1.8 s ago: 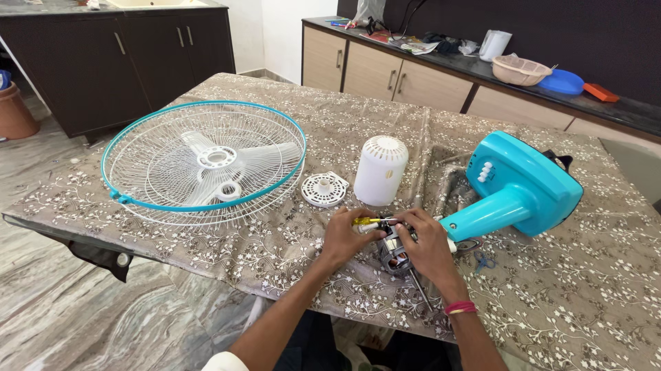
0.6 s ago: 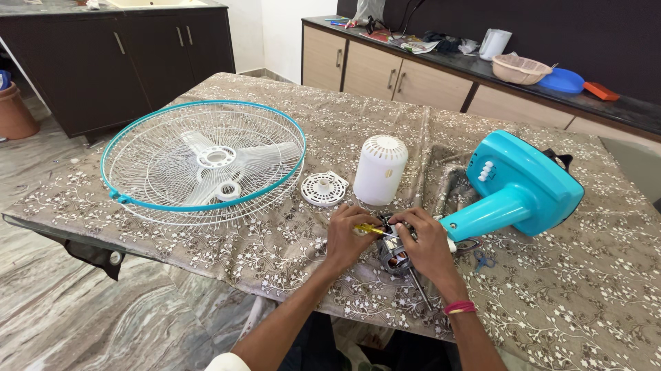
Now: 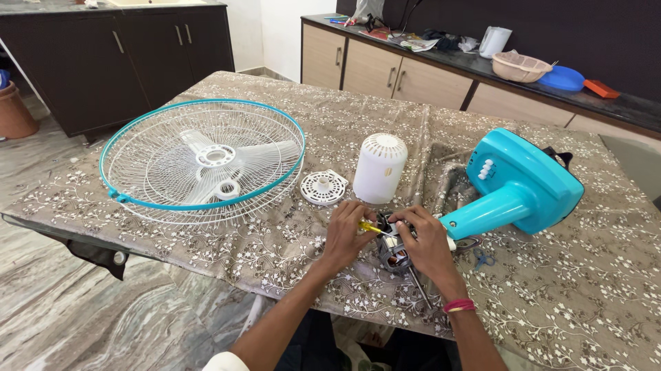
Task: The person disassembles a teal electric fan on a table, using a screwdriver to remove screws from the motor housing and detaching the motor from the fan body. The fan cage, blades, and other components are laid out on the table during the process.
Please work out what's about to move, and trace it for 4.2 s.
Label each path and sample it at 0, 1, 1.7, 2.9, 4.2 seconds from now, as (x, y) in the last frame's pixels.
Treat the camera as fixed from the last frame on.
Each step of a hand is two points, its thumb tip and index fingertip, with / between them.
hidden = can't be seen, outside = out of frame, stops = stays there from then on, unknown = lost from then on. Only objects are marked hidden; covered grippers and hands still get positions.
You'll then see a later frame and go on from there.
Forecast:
yellow screwdriver: (372, 228) (303, 217) (332, 212) (359, 227) (325, 221)
black gearbox cover with white knob: (382, 220) (382, 220) (382, 220) (375, 226) (350, 226)
left hand: (376, 232)/(370, 220) (284, 219)/(289, 209) (332, 219)/(339, 224) (367, 234)/(364, 227) (334, 228)/(337, 230)
right hand: (400, 223)/(393, 220) (399, 224)/(394, 221) (404, 223)/(395, 219) (427, 214)/(418, 202) (383, 230)/(397, 211)

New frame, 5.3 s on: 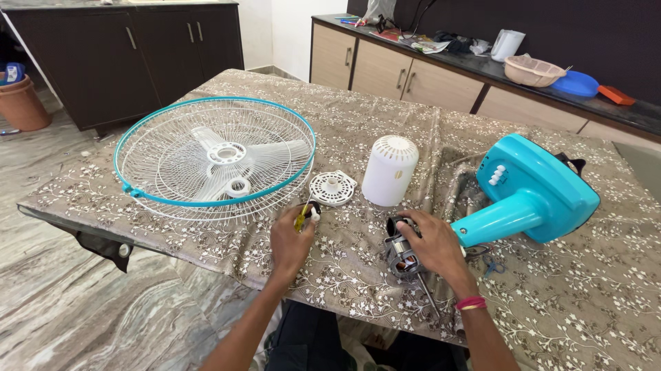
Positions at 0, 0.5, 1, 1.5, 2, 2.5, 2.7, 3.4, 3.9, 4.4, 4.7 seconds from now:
yellow screwdriver: (302, 216) (299, 219) (296, 215) (326, 221) (383, 242) (377, 240) (378, 227) (385, 228) (373, 234) (380, 243) (387, 252)
metal fan motor: (406, 254) (409, 251) (409, 251) (409, 251) (411, 249) (408, 243) (412, 229) (410, 231) (394, 240) (395, 246) (399, 254)
teal fan base: (528, 197) (528, 197) (528, 197) (528, 197) (532, 197) (548, 209) (569, 206) (571, 225) (556, 215) (519, 189) (522, 194)
left hand: (314, 221)/(305, 209) (305, 221)/(307, 214) (305, 216)/(306, 213) (334, 223)/(333, 233) (408, 252)/(390, 263) (406, 257)/(378, 240) (409, 255)/(385, 216) (386, 226)/(397, 224) (370, 246)/(378, 232) (374, 255)/(375, 244) (377, 256)/(378, 249)
right hand: (400, 224)/(401, 216) (433, 214)/(423, 205) (455, 215)/(452, 209) (482, 220)/(500, 221) (490, 217)/(475, 217) (485, 225)/(479, 223) (497, 216)/(484, 214) (495, 215)/(482, 217) (472, 221)/(472, 219) (469, 224)/(460, 231) (456, 240)/(477, 234)

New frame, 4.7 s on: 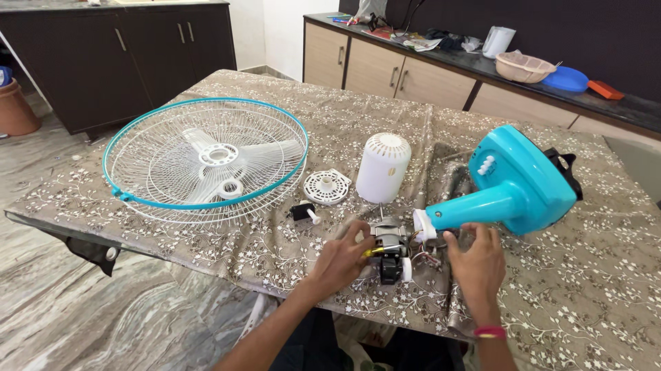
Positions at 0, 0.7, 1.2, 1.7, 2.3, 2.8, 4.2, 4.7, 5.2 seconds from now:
yellow screwdriver: (378, 250) (394, 269) (434, 257) (467, 276) (457, 244) (461, 241) (423, 262) stops
metal fan motor: (390, 253) (386, 249) (390, 259) (388, 256) (390, 252) (388, 236) (393, 238) stops
teal fan base: (512, 190) (512, 190) (512, 190) (512, 190) (510, 189) (498, 173) (476, 166) stops
left hand: (368, 254)/(369, 248) (382, 291)/(385, 258) (380, 305)/(399, 239) (382, 290)/(395, 228) (394, 287)/(400, 223) (391, 265)/(393, 211) (398, 268)/(392, 211) stops
right hand: (446, 236)/(466, 230) (389, 272)/(393, 262) (434, 266)/(421, 270) (473, 229)/(466, 231) (479, 201)/(476, 207) (468, 191)/(468, 202) (416, 261)/(419, 250) (414, 263)/(415, 250) (420, 258)/(423, 260)

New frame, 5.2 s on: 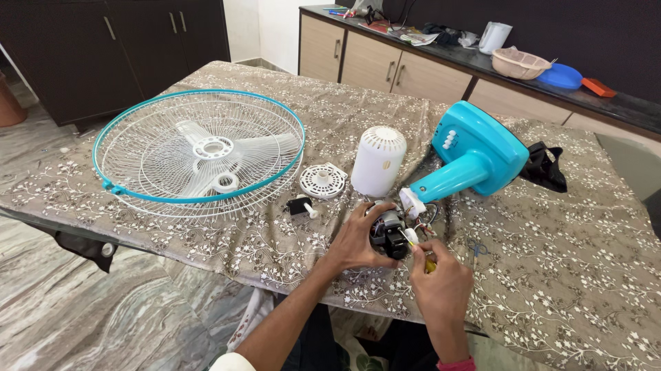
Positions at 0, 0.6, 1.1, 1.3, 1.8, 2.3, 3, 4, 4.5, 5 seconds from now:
left hand: (396, 264)/(392, 205) (396, 265)/(392, 207) (399, 265)/(393, 205) (399, 265)/(393, 205) (398, 266)/(393, 206) (394, 263)/(392, 206) (396, 271)/(396, 209) (397, 272)/(396, 210) (397, 273)/(396, 211) (400, 279)/(397, 211)
right hand: (417, 250)/(419, 252) (413, 254)/(416, 247) (422, 253)/(424, 241) (421, 256)/(430, 244) (421, 250)/(428, 250) (415, 253)/(419, 245) (443, 255)/(439, 239) (427, 263)/(414, 269) (426, 264)/(409, 270) (426, 266)/(412, 274)

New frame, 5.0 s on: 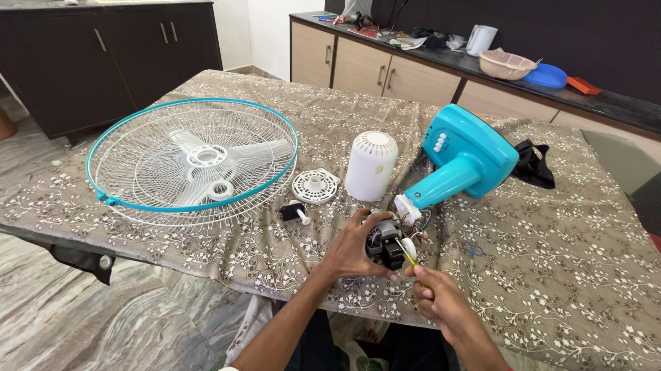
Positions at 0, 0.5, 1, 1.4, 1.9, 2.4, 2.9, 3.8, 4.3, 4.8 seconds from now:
yellow screwdriver: (411, 261) (412, 262) (415, 269) (413, 271) (410, 268) (410, 268) (414, 269) (413, 272) (417, 279) (406, 272)
left hand: (394, 282)/(390, 214) (396, 279)/(391, 216) (391, 278)/(398, 222) stops
right hand: (420, 268)/(407, 276) (420, 270)/(403, 274) (415, 277)/(419, 291) (412, 279)/(420, 281) (420, 272)/(408, 278) (407, 270)/(405, 276) (412, 276)/(418, 279) (406, 273)/(411, 290) (414, 283)/(420, 296) (412, 276)/(404, 294)

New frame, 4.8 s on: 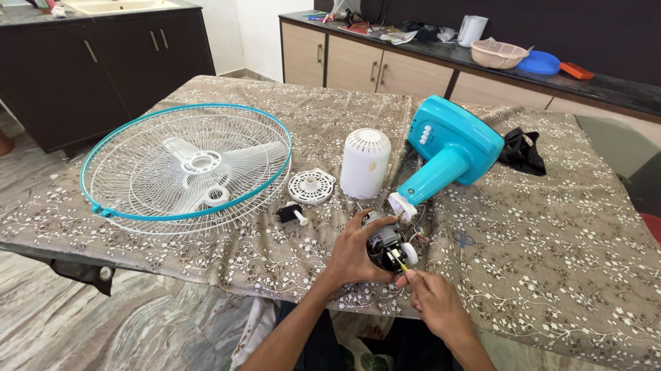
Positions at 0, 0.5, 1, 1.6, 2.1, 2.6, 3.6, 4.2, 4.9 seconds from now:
yellow screwdriver: (404, 267) (403, 266) (399, 265) (412, 272) (408, 282) (402, 270) (467, 210) (445, 184) (476, 208)
metal fan motor: (386, 245) (386, 246) (387, 246) (388, 247) (386, 247) (385, 246) (382, 244) (378, 242) (358, 225)
teal fan base: (450, 155) (450, 155) (450, 155) (450, 155) (450, 155) (450, 155) (450, 155) (454, 154) (509, 179)
left hand: (390, 275)/(394, 218) (400, 277)/(393, 219) (390, 275)/(395, 219) (391, 276)/(396, 220) (394, 275)/(394, 220) (390, 275)/(393, 222) (388, 270)/(386, 215) (386, 270)/(376, 211) (356, 241)/(357, 199)
right hand: (409, 270)/(403, 289) (406, 273)/(400, 277) (409, 284)/(411, 264) (410, 273)/(411, 264) (410, 273)/(397, 290) (398, 271)/(405, 293) (452, 212)/(449, 217) (428, 181)/(430, 192) (448, 196)/(455, 198)

